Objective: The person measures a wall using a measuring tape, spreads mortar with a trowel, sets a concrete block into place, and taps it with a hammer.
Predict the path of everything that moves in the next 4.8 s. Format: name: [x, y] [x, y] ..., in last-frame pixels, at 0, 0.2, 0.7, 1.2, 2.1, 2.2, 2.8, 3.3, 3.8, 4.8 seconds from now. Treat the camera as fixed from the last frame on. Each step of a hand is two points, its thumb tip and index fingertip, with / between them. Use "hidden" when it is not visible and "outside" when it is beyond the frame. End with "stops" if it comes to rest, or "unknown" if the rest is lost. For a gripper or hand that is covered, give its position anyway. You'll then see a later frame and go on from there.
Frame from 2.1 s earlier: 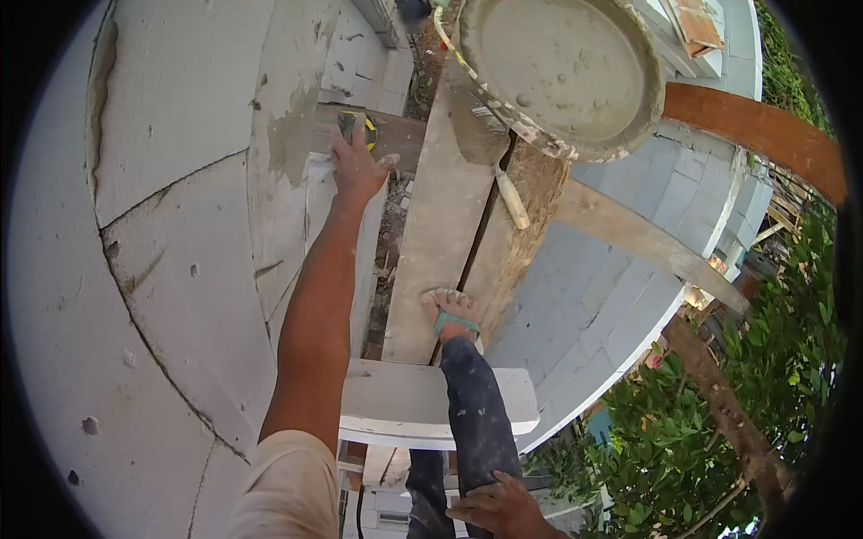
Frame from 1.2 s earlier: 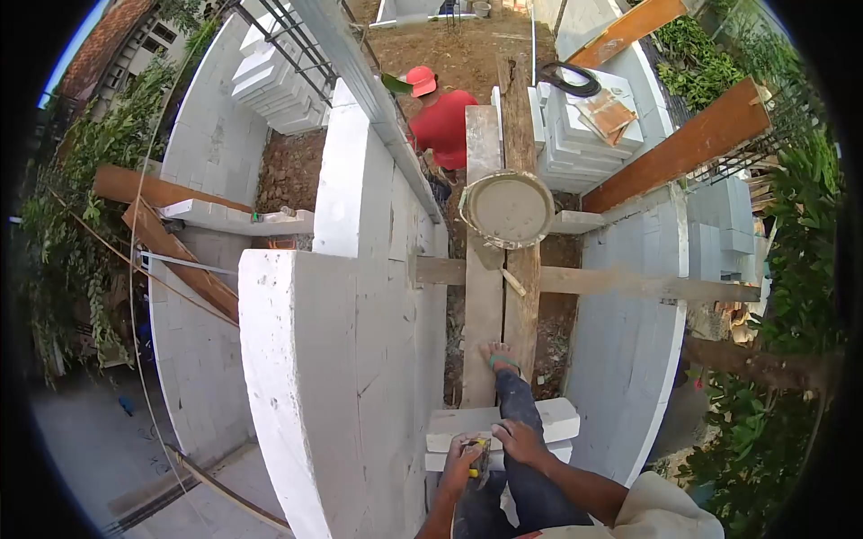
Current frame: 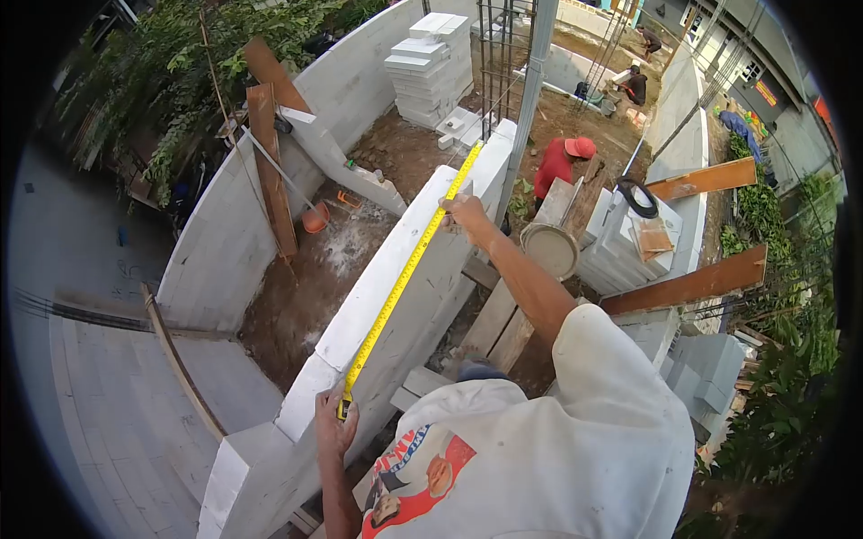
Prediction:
yellow and black tape measure: [343, 407] [359, 354] [376, 312] [404, 267] [408, 260] [408, 260] [369, 321] [290, 477] [287, 470] [282, 468]
left hand: [352, 406]/[343, 383] [369, 355]/[358, 331] [389, 311]/[376, 288] [418, 266]/[403, 247] [422, 259]/[406, 241] [422, 260]/[407, 241] [380, 331]/[366, 307] [304, 486]/[285, 468] [301, 478]/[281, 463] [300, 477]/[280, 460]
right hand: [441, 199]/[441, 205] [423, 227]/[425, 234] [434, 209]/[444, 221] [436, 206]/[445, 216] [436, 204]/[445, 217] [437, 204]/[444, 217] [439, 202]/[443, 209] [441, 197]/[445, 199] [437, 203]/[438, 207] [440, 200]/[443, 201]

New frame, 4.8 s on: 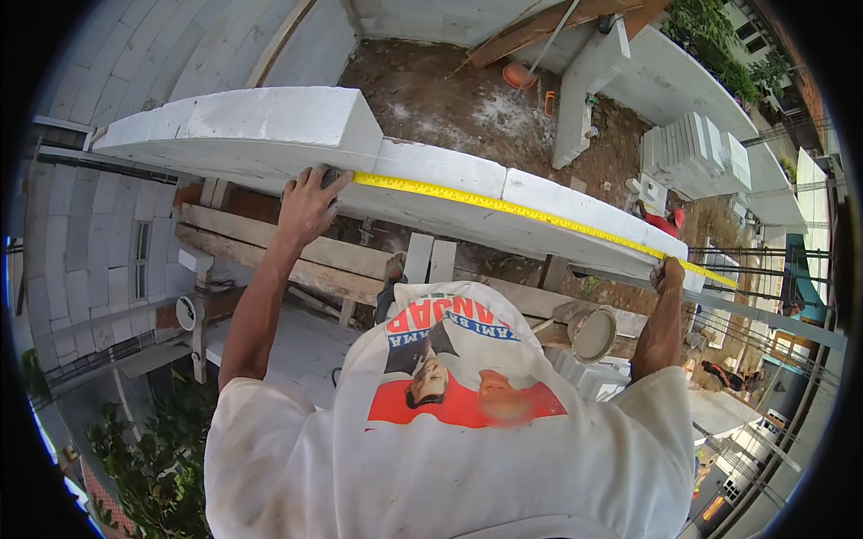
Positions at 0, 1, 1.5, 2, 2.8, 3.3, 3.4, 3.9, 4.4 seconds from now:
yellow and black tape measure: [333, 178] [335, 179] [309, 241] [361, 254] [221, 146] [213, 114] stops
left hand: [335, 206]/[349, 173] [335, 207]/[346, 175] [315, 261]/[317, 221] [368, 280]/[366, 235] [218, 171]/[204, 104] [208, 141]/[221, 78] [212, 140]/[224, 76] [451, 283]/[472, 254] [417, 344]/[402, 317]
right hand: [664, 254]/[665, 259] [665, 254]/[665, 260] [676, 263]/[672, 257] [530, 241]/[529, 231] [432, 257]/[436, 253] [463, 331]/[465, 331] [462, 346]/[463, 345] [495, 358]/[494, 365] [547, 330]/[545, 335]

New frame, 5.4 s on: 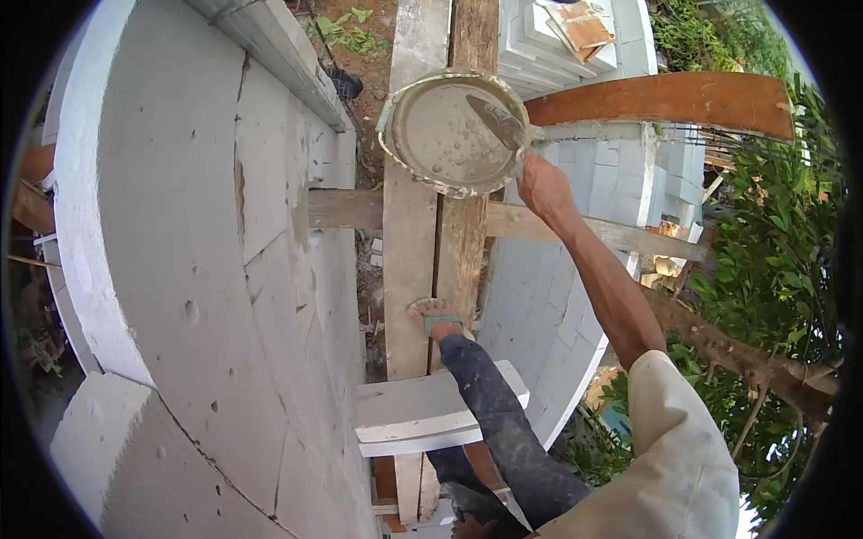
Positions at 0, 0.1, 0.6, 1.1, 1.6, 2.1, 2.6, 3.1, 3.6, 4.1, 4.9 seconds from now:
wooden-handled trowel: [504, 132] [494, 129] [508, 271] hidden outside outside outside outside [465, 537] [507, 154] outside
left hand: [496, 520]/[465, 514] [495, 520]/[464, 513] [475, 530]/[450, 517] outside outside outside outside outside outside [466, 538]/[463, 534] outside
right hand: [521, 173]/[526, 165] [509, 161]/[514, 159] [509, 310]/[513, 296] outside outside outside outside outside [482, 519]/[493, 505] [514, 187]/[517, 188] outside

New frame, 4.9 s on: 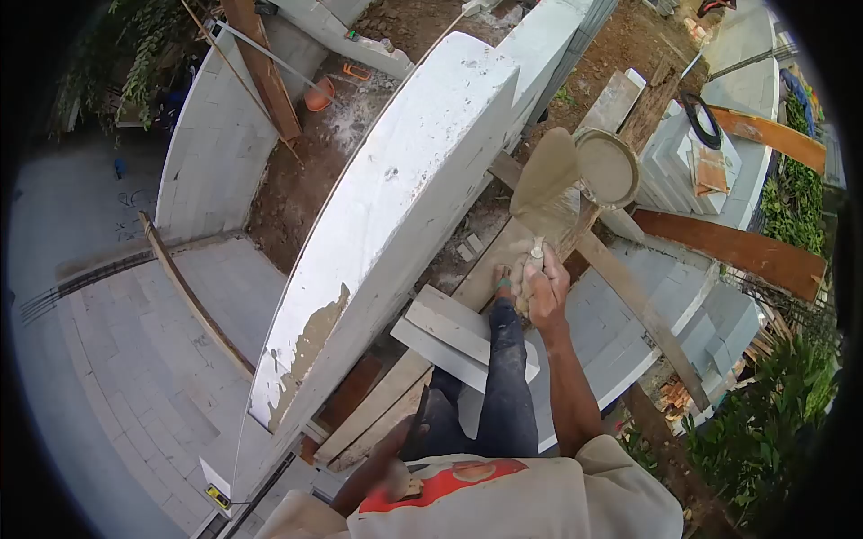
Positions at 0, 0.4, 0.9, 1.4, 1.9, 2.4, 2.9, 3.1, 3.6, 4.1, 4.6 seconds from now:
wooden-handled trowel: [546, 202] [399, 277] [504, 260] [622, 176] [605, 193] [308, 416] [260, 430] [273, 386] [280, 361] [580, 254] [608, 176]
left hand: [428, 430]/[427, 422] [399, 438]/[399, 436] [413, 436]/[404, 429] [442, 407]/[434, 411] [428, 413]/[423, 414] [372, 432]/[368, 419] [374, 445]/[374, 441] [364, 446]/[363, 439] [372, 434]/[373, 430] [387, 429]/[390, 431] [437, 400]/[429, 408]
right hand: [531, 261]/[519, 249] [421, 316]/[424, 305] [500, 314]/[499, 311] [612, 195]/[613, 198] [599, 221]/[599, 226] [353, 464]/[349, 451] [297, 450]/[279, 434] [306, 413]/[302, 399] [329, 406]/[342, 399] [574, 275]/[573, 281] [604, 194]/[605, 195]

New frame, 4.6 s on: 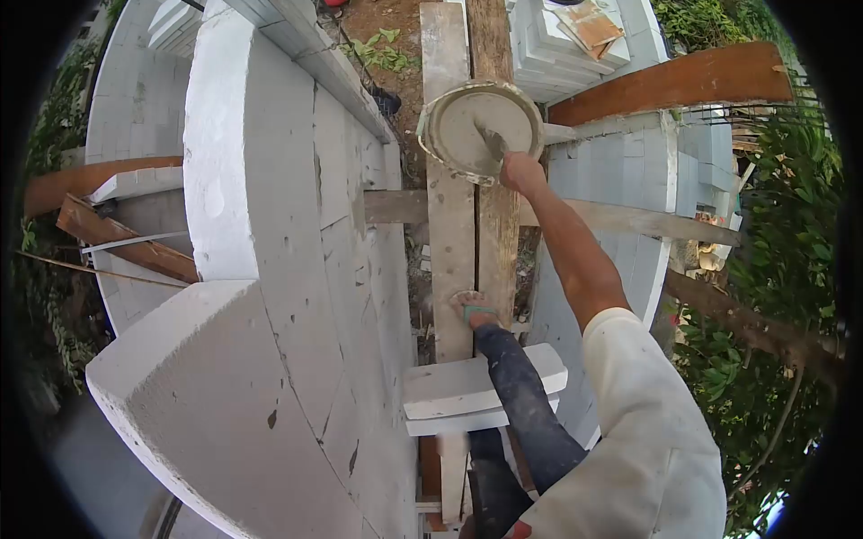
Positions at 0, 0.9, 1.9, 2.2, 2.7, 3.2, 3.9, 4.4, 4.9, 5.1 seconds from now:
wooden-handled trowel: [494, 143] [333, 526] [500, 263] [512, 139] [498, 180] [393, 526] outside outside [489, 440] [538, 313]
left hand: [481, 501]/[481, 505] [454, 533]/[449, 519] [492, 522]/[490, 517] [493, 502]/[491, 504] [491, 510]/[485, 511] [464, 537]/[455, 527] outside outside/[464, 537] outside [457, 531]/[461, 532]
right hand: [506, 170]/[508, 168] outside [524, 331]/[532, 317] [530, 172]/[533, 173] [516, 218]/[521, 209] outside outside outside [494, 527]/[503, 508] [529, 390]/[543, 371]

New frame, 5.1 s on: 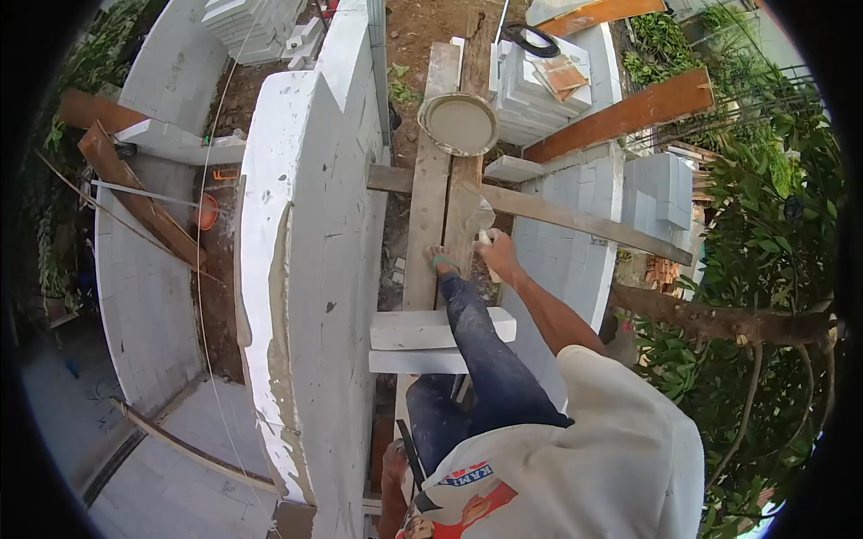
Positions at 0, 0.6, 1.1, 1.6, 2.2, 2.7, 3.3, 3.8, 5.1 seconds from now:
wooden-handled trowel: [484, 222] [451, 117] hidden hidden hidden hidden hidden [448, 129] [448, 129]
white concrete block: [437, 329] [437, 329] [437, 329] [438, 330] [440, 332] [434, 320] [439, 322] [461, 326] [465, 366]
left hand: [409, 443]/[413, 447] [450, 388]/[437, 383] [444, 381]/[431, 375] [377, 322]/[364, 325] [396, 315]/[374, 314] [400, 321]/[410, 299] [400, 331]/[409, 305] [420, 325]/[430, 299] [450, 452]/[401, 424]
right hand: [475, 243]/[485, 237] [451, 136]/[461, 135] [439, 146]/[447, 140] [504, 311]/[513, 317] [508, 317]/[516, 326] [490, 299]/[494, 289] [429, 255]/[431, 249] [431, 255]/[433, 250] [548, 365]/[488, 330]

